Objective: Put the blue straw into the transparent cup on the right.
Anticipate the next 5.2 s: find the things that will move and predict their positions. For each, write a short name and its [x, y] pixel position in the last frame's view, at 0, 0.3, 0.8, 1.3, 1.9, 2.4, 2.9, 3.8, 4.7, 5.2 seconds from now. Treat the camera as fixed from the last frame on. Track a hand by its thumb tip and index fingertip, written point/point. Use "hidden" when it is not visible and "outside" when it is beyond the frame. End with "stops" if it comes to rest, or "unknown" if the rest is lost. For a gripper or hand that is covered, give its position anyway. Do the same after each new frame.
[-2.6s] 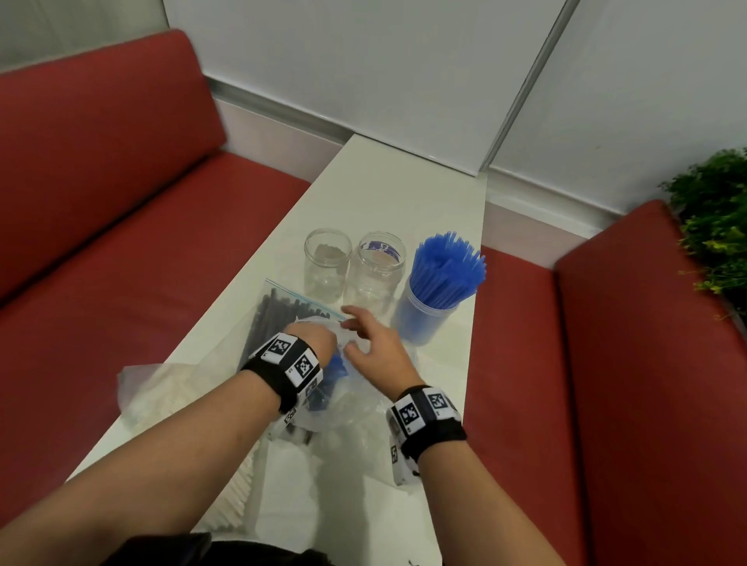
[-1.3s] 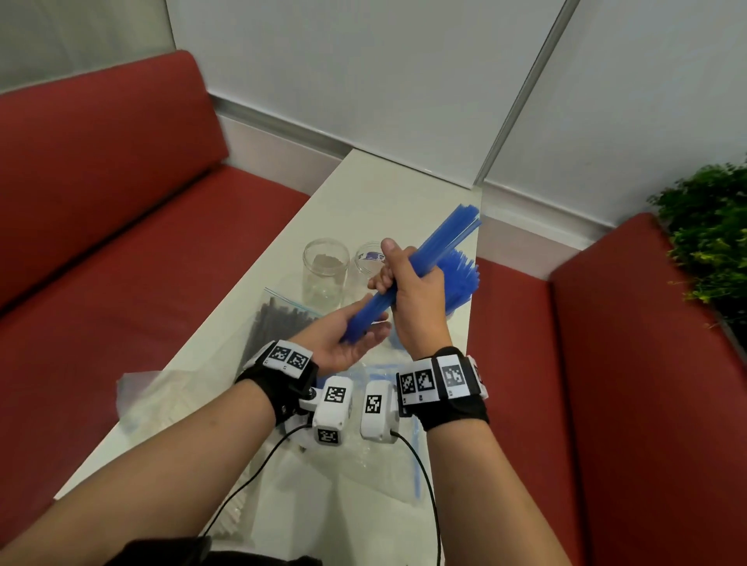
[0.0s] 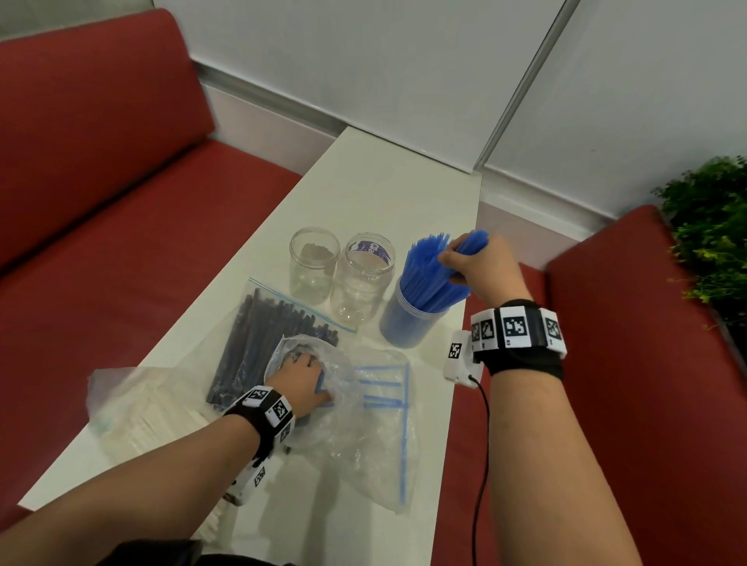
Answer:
thick bunch of blue straws: [446, 271] [432, 288] hidden hidden hidden hidden hidden hidden hidden hidden
thin bunch of blue straws: [378, 397] [378, 397] [378, 397] [378, 397] [361, 414] [353, 397] [346, 403] [256, 339] [315, 270] [354, 360]
clear plastic bag: [348, 414] [344, 420] [343, 422] [337, 427] [343, 417] [331, 407] [324, 409] [348, 487] stops
left hand: [330, 392]/[319, 363] [312, 397]/[315, 364] [311, 388]/[314, 371] [301, 392]/[307, 364] [325, 403]/[311, 410] [331, 395]/[337, 397] [312, 389]/[308, 360] [286, 274]/[293, 300] [381, 266]/[364, 292] [405, 356]/[366, 365]
right hand: [442, 255]/[447, 255] [424, 275]/[435, 273] [412, 264]/[436, 243] [420, 314]/[415, 306] [404, 410]/[396, 408] [363, 403]/[360, 404] [372, 413]/[368, 407] [417, 364]/[437, 343] [378, 315]/[327, 328] [442, 201]/[417, 198]

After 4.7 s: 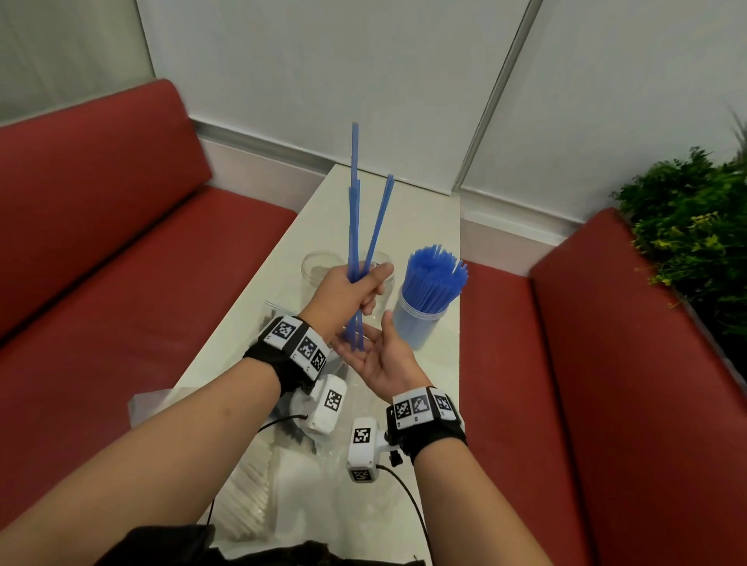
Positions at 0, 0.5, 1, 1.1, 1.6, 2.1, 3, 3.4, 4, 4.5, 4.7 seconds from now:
thin bunch of blue straws: [356, 257] [384, 316] [393, 331] [413, 310] [400, 304] [410, 305] [456, 276] [453, 272] hidden hidden hidden
clear plastic bag: [350, 449] [350, 449] [350, 449] [350, 449] [350, 449] [350, 449] [376, 427] [366, 439] [367, 433] [365, 389] [365, 347]
left hand: [390, 266]/[378, 288] [416, 337]/[385, 349] [413, 319]/[398, 353] [386, 305]/[384, 350] [370, 327]/[377, 340] [366, 318]/[388, 340] [392, 406]/[374, 361] [359, 441]/[365, 390] [344, 398]/[363, 387] [343, 337]/[339, 316] [332, 295]/[333, 284]
right hand: [388, 312]/[346, 328] [432, 210]/[412, 211] [426, 250]/[426, 285] [445, 242]/[443, 277] [411, 250]/[416, 287] [411, 263]/[420, 295] [455, 267]/[456, 268] [452, 258]/[453, 261] [443, 246]/[452, 226] [425, 274]/[450, 242] [424, 300]/[462, 310]

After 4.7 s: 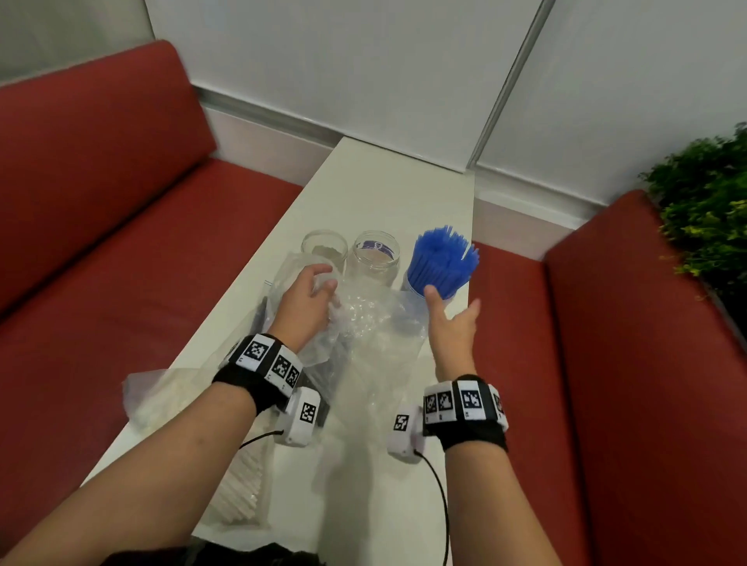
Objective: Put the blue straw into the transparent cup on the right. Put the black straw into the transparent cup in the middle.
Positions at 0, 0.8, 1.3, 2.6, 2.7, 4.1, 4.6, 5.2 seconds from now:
clear plastic bag: [356, 344] [381, 335] [344, 360] [386, 312] [381, 336] [362, 286] [391, 318] [404, 296]
left hand: [330, 278]/[331, 267] [286, 247]/[293, 249] [407, 283]/[387, 302] [413, 180]/[430, 210] [390, 230]/[394, 243] [270, 138]/[282, 161] [309, 262]/[310, 255] [367, 174]/[375, 166]
right hand: [429, 288]/[470, 298] [502, 335]/[487, 348] [433, 332]/[467, 276] [409, 250]/[410, 245] [441, 246]/[439, 235] [500, 272]/[533, 259] [512, 229]/[494, 223] [541, 261]/[529, 247]

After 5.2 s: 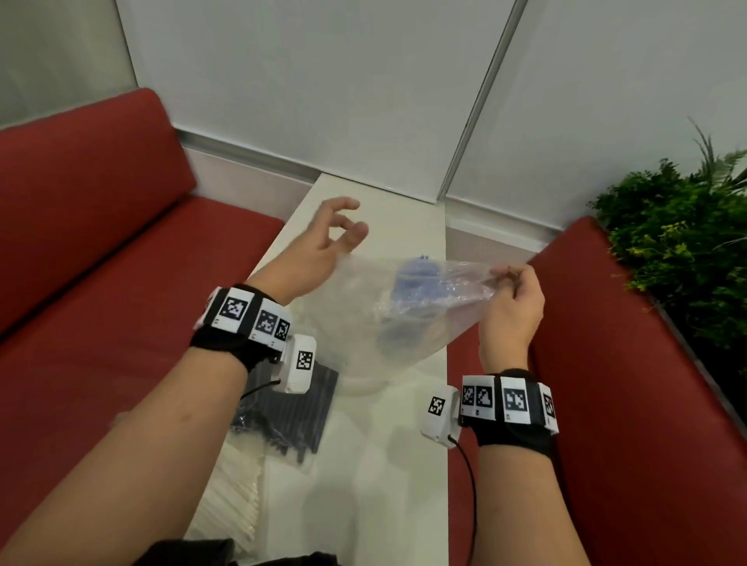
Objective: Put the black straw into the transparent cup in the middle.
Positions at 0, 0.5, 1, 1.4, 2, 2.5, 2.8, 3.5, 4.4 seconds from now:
clear plastic bag: [391, 321] [425, 342] [432, 367] [437, 368] [400, 335] [399, 345] [380, 342] [426, 294] [385, 410]
left hand: [357, 218]/[361, 211] [367, 313]/[357, 323] [369, 350]/[378, 345] [359, 371]/[383, 355] [418, 238]/[423, 238] [310, 280]/[302, 288] [281, 212]/[273, 234] [275, 221]/[291, 208] [325, 322]/[344, 326]
right hand: [505, 285]/[494, 274] [525, 301]/[512, 286] [541, 310]/[529, 294] [548, 316]/[538, 300] [434, 281]/[450, 246] [532, 270]/[516, 281] [544, 305]/[521, 340] [488, 291]/[481, 279] [488, 408]/[470, 410]

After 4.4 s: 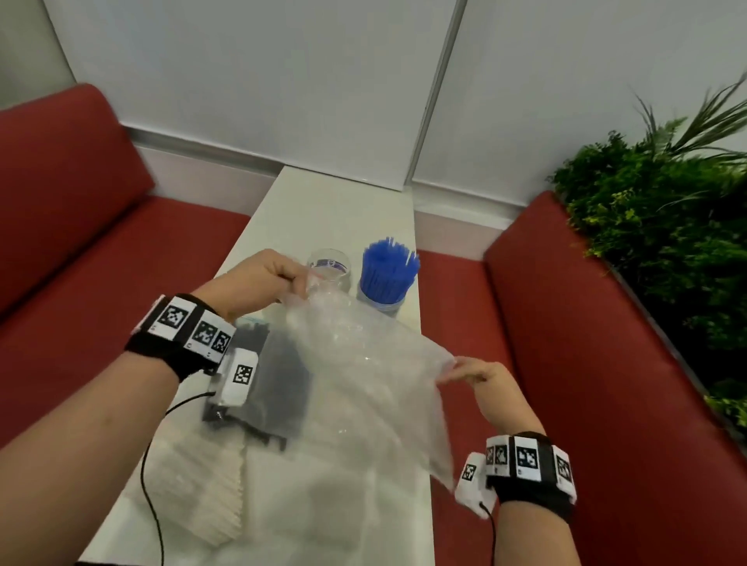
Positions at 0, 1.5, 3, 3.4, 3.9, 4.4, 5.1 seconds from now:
clear plastic bag: [356, 385] [371, 457] [335, 451] stops
zip bag of black straws: [261, 383] [261, 383] [281, 368] [290, 359] [283, 371] [270, 371] [278, 365]
left hand: [290, 306]/[308, 307] [331, 407]/[320, 400] [297, 321]/[297, 337] [245, 344]/[240, 330] [254, 323]/[273, 346] [260, 331]/[276, 332] [244, 396]/[260, 384]
right hand: [456, 374]/[439, 378] [350, 484]/[358, 428] [299, 341]/[297, 340] [350, 383]/[358, 357] [328, 338]/[311, 352] [283, 387]/[275, 325] [320, 358]/[296, 332]

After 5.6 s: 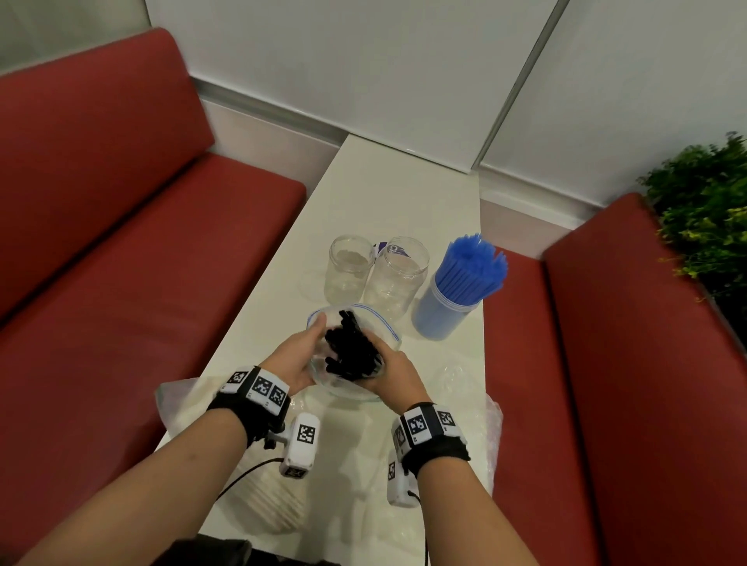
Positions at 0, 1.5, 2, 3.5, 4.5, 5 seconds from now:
zip bag of black straws: [351, 352] [365, 343] [375, 331] [369, 331] [379, 329] [380, 324]
small bunch of black straws: hidden [398, 327] [427, 260] [416, 267] stops
small bunch of black straws: hidden hidden hidden hidden [409, 305] [431, 221]
left hand: [326, 315]/[347, 334] [332, 303]/[348, 319] [342, 292]/[355, 310] [331, 297]/[353, 310] [340, 297]/[358, 311] [339, 294]/[359, 308]
right hand: [347, 377]/[361, 328] [378, 321]/[388, 321] [415, 219]/[414, 237] [382, 351]/[368, 312] [401, 285]/[401, 279] [436, 199]/[437, 194]

